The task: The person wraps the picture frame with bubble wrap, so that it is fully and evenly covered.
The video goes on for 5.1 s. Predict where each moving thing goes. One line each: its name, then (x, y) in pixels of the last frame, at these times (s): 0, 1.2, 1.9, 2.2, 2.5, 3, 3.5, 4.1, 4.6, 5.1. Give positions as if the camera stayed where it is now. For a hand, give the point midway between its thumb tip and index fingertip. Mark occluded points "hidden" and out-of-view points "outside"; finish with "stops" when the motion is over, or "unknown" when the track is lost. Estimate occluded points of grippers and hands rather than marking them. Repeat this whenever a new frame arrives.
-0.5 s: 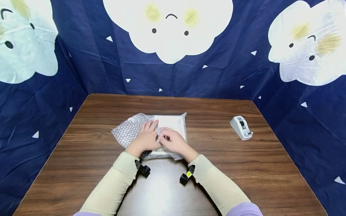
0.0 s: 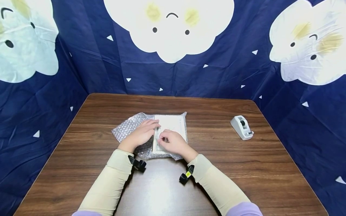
left hand: (153, 128) (153, 135) (153, 134) (153, 134) (152, 135) (150, 138) (150, 138) (127, 122) (111, 126) (113, 127)
right hand: (154, 143) (170, 125) (171, 136) (172, 129) (172, 129) unknown

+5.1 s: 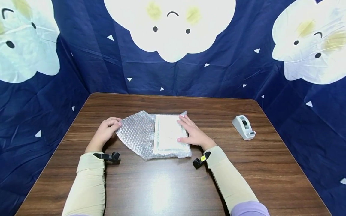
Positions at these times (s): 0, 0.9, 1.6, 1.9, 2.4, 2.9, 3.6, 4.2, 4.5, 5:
clear bubble wrap sheet: (156, 135) (160, 134) (167, 135) (171, 136) stops
left hand: (114, 126) (125, 114) (148, 110) (158, 112) (172, 117) (174, 123) (173, 132) (167, 130) (167, 130) unknown

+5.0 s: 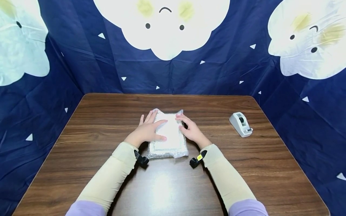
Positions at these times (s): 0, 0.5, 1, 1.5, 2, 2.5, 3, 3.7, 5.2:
right hand: (173, 123) (173, 122) (174, 122) (207, 118) (244, 126) (243, 128) (243, 129) (252, 133) (250, 142)

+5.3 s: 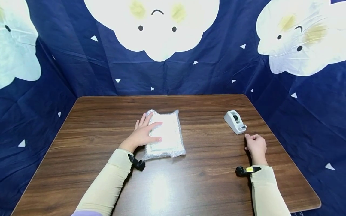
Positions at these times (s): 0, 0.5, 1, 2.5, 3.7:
piece of clear tape: (247, 134) (225, 128) (194, 125) (168, 128) hidden
right hand: (244, 139) (222, 132) (194, 129) (168, 132) unknown

